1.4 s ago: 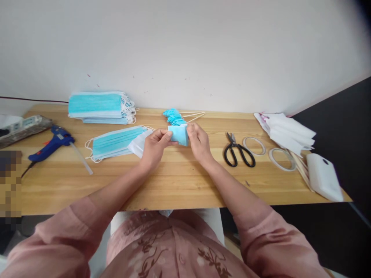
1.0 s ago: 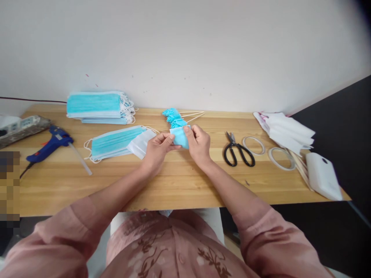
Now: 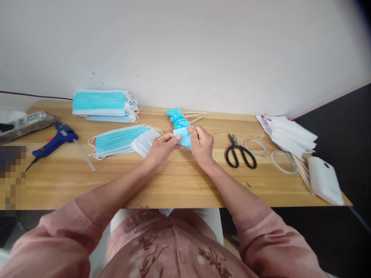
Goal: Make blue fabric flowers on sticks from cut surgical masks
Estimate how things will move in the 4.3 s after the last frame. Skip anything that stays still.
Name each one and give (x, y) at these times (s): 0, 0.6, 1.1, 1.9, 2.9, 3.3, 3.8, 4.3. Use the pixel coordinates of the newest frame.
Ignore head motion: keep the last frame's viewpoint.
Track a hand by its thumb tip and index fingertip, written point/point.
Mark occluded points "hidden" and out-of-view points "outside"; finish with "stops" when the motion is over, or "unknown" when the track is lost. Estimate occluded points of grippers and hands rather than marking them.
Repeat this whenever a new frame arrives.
folded blue mask fabric piece: (183, 137) (181, 138) (181, 138) (182, 138) (185, 146) (185, 147) (179, 136) (179, 134)
left hand: (184, 135)/(182, 138) (183, 136)/(178, 140) (184, 137)/(182, 136) (181, 133)/(178, 138) (188, 140)/(184, 147) (185, 142)/(181, 150) (181, 133)/(179, 136) (179, 132)/(177, 134)
right hand: (190, 127)/(193, 140) (187, 129)/(189, 140) (188, 129)/(191, 141) (189, 129)/(190, 140) (179, 138)/(179, 141) (181, 137)/(182, 143) (187, 130)/(185, 121) (181, 132)/(188, 139)

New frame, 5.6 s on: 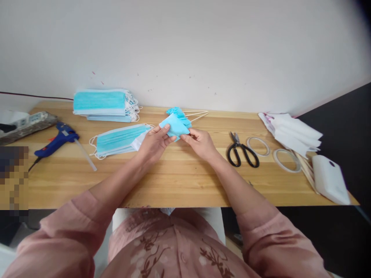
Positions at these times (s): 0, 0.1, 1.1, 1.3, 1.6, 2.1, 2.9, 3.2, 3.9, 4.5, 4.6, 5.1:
folded blue mask fabric piece: (175, 126) (175, 126) (178, 132) (178, 133) (181, 137) (182, 137) (173, 129) (170, 126) (164, 122) (167, 124) stops
black-handled scissors: (239, 150) (239, 150) (239, 150) (239, 150) (239, 150) (239, 150) (238, 150) (230, 149) (198, 151) (194, 149) (192, 148) (191, 147)
left hand: (173, 124)/(173, 124) (172, 124)/(172, 124) (179, 129)/(177, 131) (179, 129)/(177, 132) (182, 133)/(180, 136) (186, 137)/(182, 134) (171, 127)/(169, 121) (169, 125)/(167, 120) (164, 120)/(160, 117) (166, 123)/(163, 120) (168, 124)/(167, 119) (169, 125)/(169, 119)
right hand: (180, 136)/(189, 142) (180, 136)/(189, 142) (183, 132)/(186, 137) (184, 131)/(186, 136) (183, 131)/(186, 134) (188, 128)/(188, 136) (235, 153)/(240, 151) (225, 154)/(227, 138) (200, 146)/(182, 149) (194, 142)/(180, 146) (192, 141)/(178, 145) (193, 140)/(179, 142)

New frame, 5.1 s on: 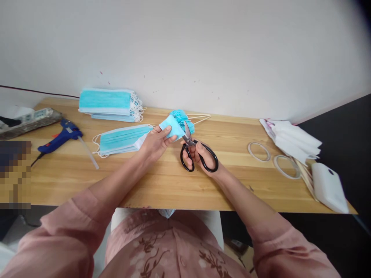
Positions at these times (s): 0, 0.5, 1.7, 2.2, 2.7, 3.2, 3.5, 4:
right hand: (196, 142)/(182, 144) (197, 142)/(183, 145) (196, 141)/(182, 147) (195, 142)/(181, 146) (199, 137)/(180, 143) (192, 133)/(175, 129) (195, 137)/(180, 129) (192, 140)/(182, 130)

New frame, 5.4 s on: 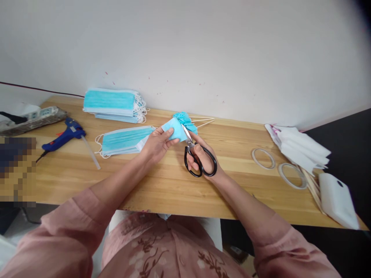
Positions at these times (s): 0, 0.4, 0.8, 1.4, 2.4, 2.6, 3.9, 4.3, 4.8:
left hand: (177, 128)/(176, 126) (177, 128)/(176, 127) (179, 129)/(177, 128) (182, 132)/(179, 131) stops
right hand: (195, 144)/(185, 131) (204, 141)/(183, 131) (203, 141)/(182, 131) (198, 141)/(184, 130) (195, 141)/(185, 129) (195, 142)/(186, 129) (199, 140)/(184, 131) stops

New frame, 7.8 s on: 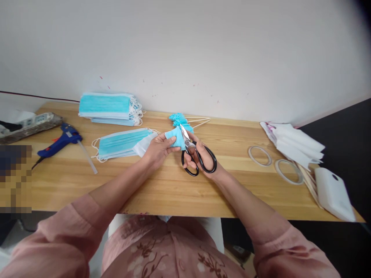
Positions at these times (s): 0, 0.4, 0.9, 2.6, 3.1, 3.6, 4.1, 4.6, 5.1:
folded blue mask fabric piece: (176, 138) (176, 138) (176, 137) (176, 138) (186, 164) (186, 166) stops
black-handled scissors: (194, 152) (194, 152) (194, 152) hidden (203, 170) stops
large blue fabric flower on a stick: (186, 129) (186, 129) (186, 129) (186, 129) (185, 133) (182, 109) (180, 115) (180, 114) (186, 101)
left hand: (180, 137)/(178, 136) (179, 136)/(177, 135) (179, 136)/(178, 134) (178, 136)/(176, 133) (188, 162)/(185, 159) (189, 165)/(185, 161) stops

